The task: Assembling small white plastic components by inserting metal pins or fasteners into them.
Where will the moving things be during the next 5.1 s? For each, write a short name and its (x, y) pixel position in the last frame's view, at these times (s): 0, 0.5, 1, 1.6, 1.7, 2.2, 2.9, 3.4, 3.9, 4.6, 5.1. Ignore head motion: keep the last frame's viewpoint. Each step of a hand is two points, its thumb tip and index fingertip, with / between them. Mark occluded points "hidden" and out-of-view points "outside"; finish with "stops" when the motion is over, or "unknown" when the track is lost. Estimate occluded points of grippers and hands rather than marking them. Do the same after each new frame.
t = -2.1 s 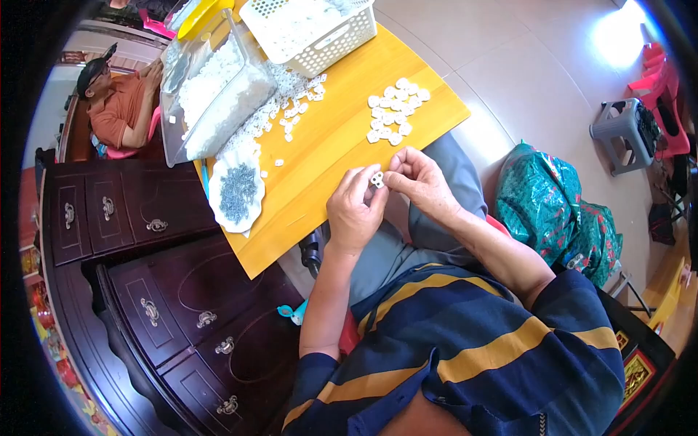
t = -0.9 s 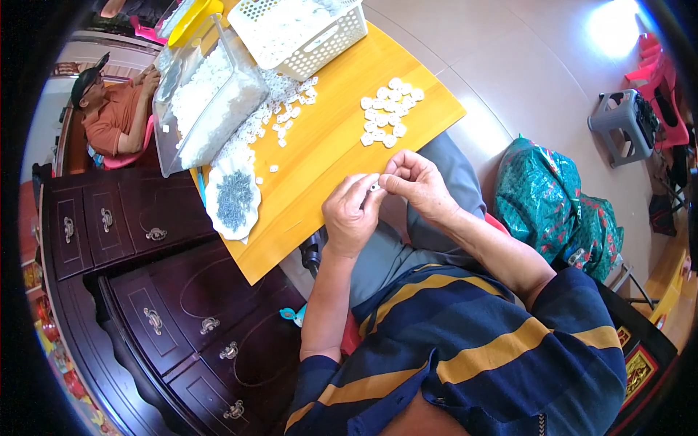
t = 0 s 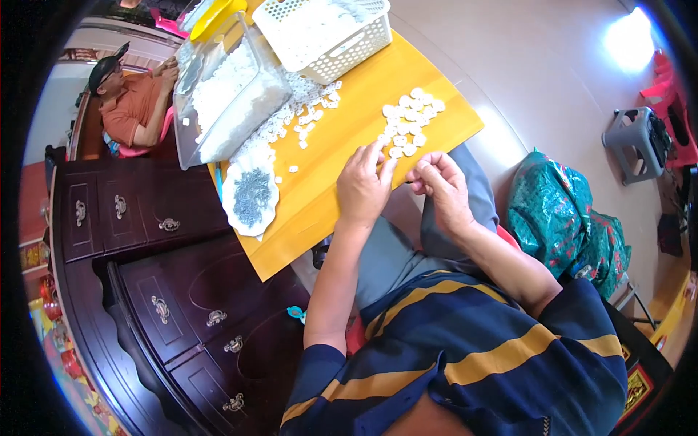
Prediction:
left hand: (392, 161)/(385, 150) (257, 201)/(252, 194) (258, 197)/(257, 193) (256, 197)/(254, 198) (252, 196)/(249, 198) (292, 169)/(291, 170) (379, 189)/(377, 187) (383, 208)/(380, 203) (378, 216)/(375, 213) (371, 216)/(368, 215) (360, 214)/(362, 217)
right hand: (422, 163)/(420, 163) (418, 167)/(416, 170) (408, 175)/(408, 179) (405, 180)/(405, 183) (405, 180)/(405, 183) (403, 181)/(404, 184) (395, 187)/(391, 194) (394, 197)/(391, 208) (389, 208)/(387, 213) (382, 203)/(381, 213) (359, 165)/(366, 166)

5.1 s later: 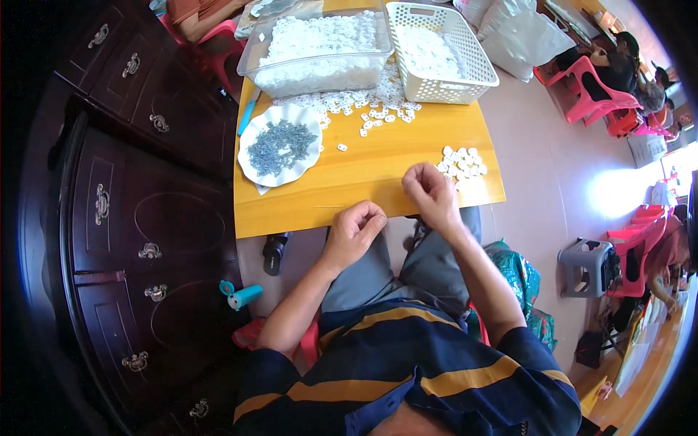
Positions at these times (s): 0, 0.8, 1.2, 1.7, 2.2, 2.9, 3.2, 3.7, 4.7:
small white plastic insert: hidden hidden hidden hidden hidden (410, 163) (407, 208) (406, 216) (403, 218)
left hand: (383, 219)/(381, 223) (388, 241)/(384, 244) (388, 244)/(384, 246) (388, 247)/(385, 248) (390, 245)/(386, 249) (381, 229)/(377, 232) (389, 209)/(388, 212) (399, 212)/(398, 212) (398, 214)/(397, 216)
right hand: (406, 178)/(408, 182) (384, 142)/(387, 136) (384, 148)/(386, 144) (395, 132)/(399, 129) (386, 135)/(384, 131) (411, 165)/(411, 161) (410, 209)/(406, 202) (410, 217)/(407, 212) (406, 220)/(405, 216)

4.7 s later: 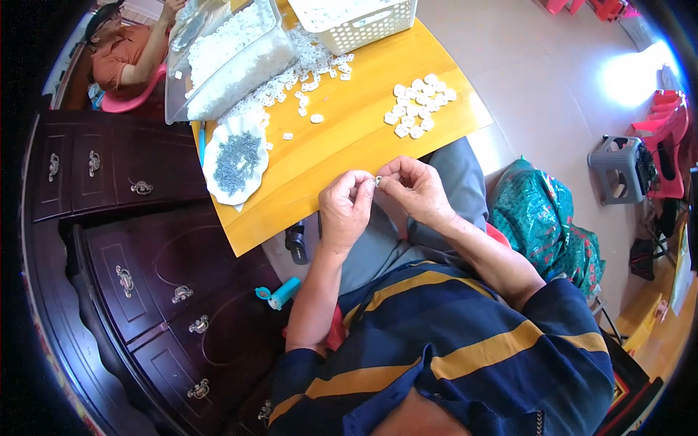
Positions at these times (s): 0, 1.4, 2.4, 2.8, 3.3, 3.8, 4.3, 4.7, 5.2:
white oval plastic shell: (316, 118) (345, 161) (365, 179) (368, 179) (370, 179) (374, 178) (374, 181) (375, 184) (377, 178)
small white plastic insert: (378, 181) (385, 167) (378, 180) (378, 180) (379, 181) (378, 180) hidden hidden hidden
tiny metal spring: (375, 180) (379, 166) (373, 178) hidden hidden hidden hidden hidden hidden
left hand: (369, 180)/(369, 182) (340, 163)/(342, 157) (365, 184)/(361, 170) (365, 184)/(364, 170) (367, 185)/(366, 170) (371, 183)/(371, 169) (371, 183)/(374, 172) (371, 185)/(375, 175) (380, 190)/(375, 165)
right hand: (382, 182)/(380, 178) (390, 165)/(387, 161) (382, 182)/(379, 178) (382, 182)/(379, 177) (382, 181)/(379, 177) (381, 180)/(379, 176) (377, 183)/(375, 183) (378, 184)/(377, 184) (380, 178)/(375, 181)

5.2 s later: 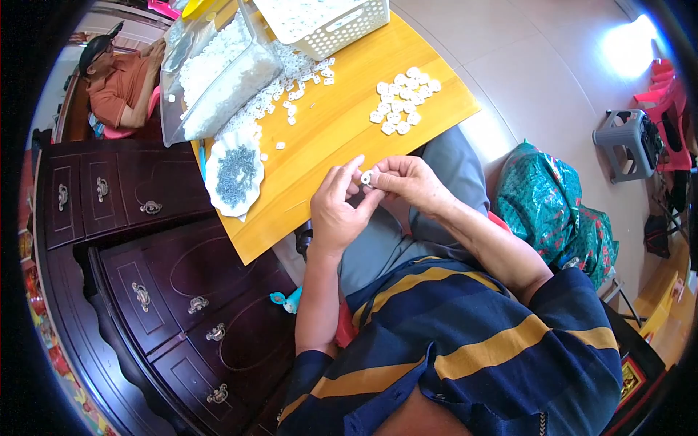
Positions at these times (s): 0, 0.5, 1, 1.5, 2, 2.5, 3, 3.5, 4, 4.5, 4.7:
white oval plastic shell: (366, 178) (369, 181) (369, 181) (371, 175) (342, 141) (363, 121) stops
white oval plastic shell: hidden hidden hidden hidden hidden hidden hidden (290, 120) (280, 132) stops
left hand: (373, 189)/(365, 165) (376, 189)/(367, 171) (373, 185)/(369, 170) (375, 181)/(371, 167) (349, 143)/(342, 137) (312, 108)/(307, 103) (319, 149)/(316, 150) (317, 157)/(316, 160) stops
right hand: (372, 178)/(369, 181) (374, 171)/(370, 183) (375, 170)/(371, 183) (377, 167)/(372, 180) (380, 162)/(372, 176) (382, 163)/(371, 177) (374, 162)/(370, 169) (302, 118)/(297, 114) (320, 142)/(319, 137) (317, 134)/(322, 131) (317, 137)/(321, 132)

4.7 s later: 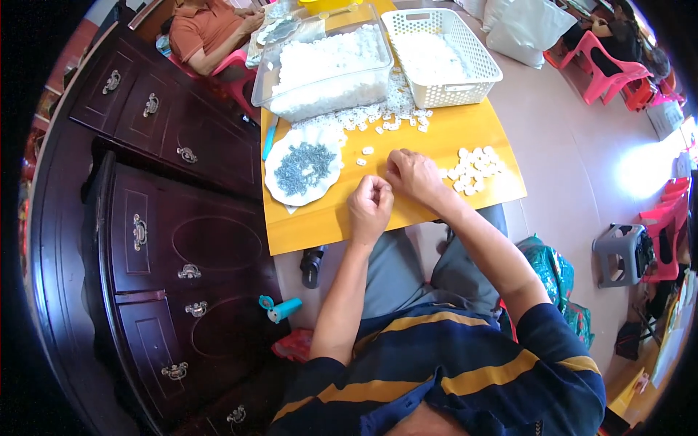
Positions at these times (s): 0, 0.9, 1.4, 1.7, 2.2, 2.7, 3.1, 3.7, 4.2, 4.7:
small white plastic insert: hidden (403, 183) (412, 198) (417, 202) (420, 207) (422, 212) (423, 214) (424, 214) (424, 213) (429, 209)
left hand: (385, 186)/(384, 189) (395, 190)/(394, 191) (408, 199)/(405, 193) (415, 205)/(415, 194) (420, 209)/(419, 206) (415, 210)/(415, 211) (414, 212)/(414, 213) (417, 212)/(416, 213) (419, 211)/(419, 212) (393, 190)/(392, 186)
right hand: (391, 170)/(395, 168) (404, 184)/(405, 182) (416, 198)/(415, 197) (425, 202)/(419, 208) (427, 203)/(423, 212) (428, 210)/(424, 211) (428, 214)/(425, 214) (428, 215)/(426, 214) (427, 214)/(425, 213) (433, 209)/(432, 208)

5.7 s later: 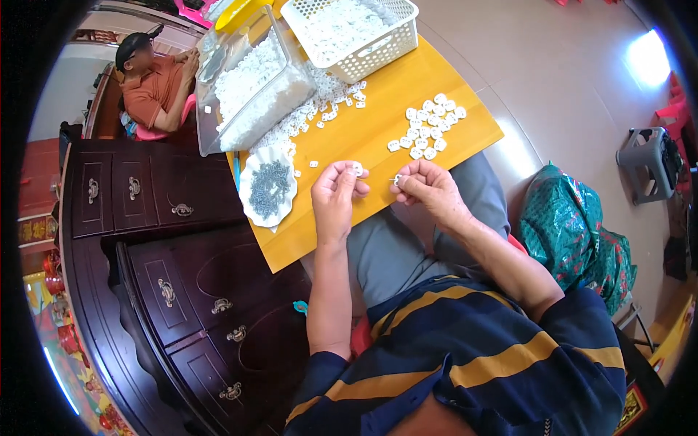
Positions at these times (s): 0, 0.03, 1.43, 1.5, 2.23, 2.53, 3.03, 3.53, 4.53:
white oval plastic shell: (357, 169) (358, 171) (377, 192) (378, 194) (385, 191) stops
small white plastic insert: (398, 179) (397, 180) (391, 190) (391, 190) (390, 191) (390, 191) hidden hidden hidden
left hand: (350, 165)/(356, 165) (353, 168)/(358, 168) (370, 189)/(376, 184) (372, 189)/(377, 184) (382, 189)/(384, 182) (382, 187)/(384, 180) (379, 188)/(384, 182) (380, 190)/(381, 178) (382, 194)/(386, 183)
right hand: (401, 179)/(401, 178) (401, 179)/(400, 178) (395, 189)/(394, 188) stops

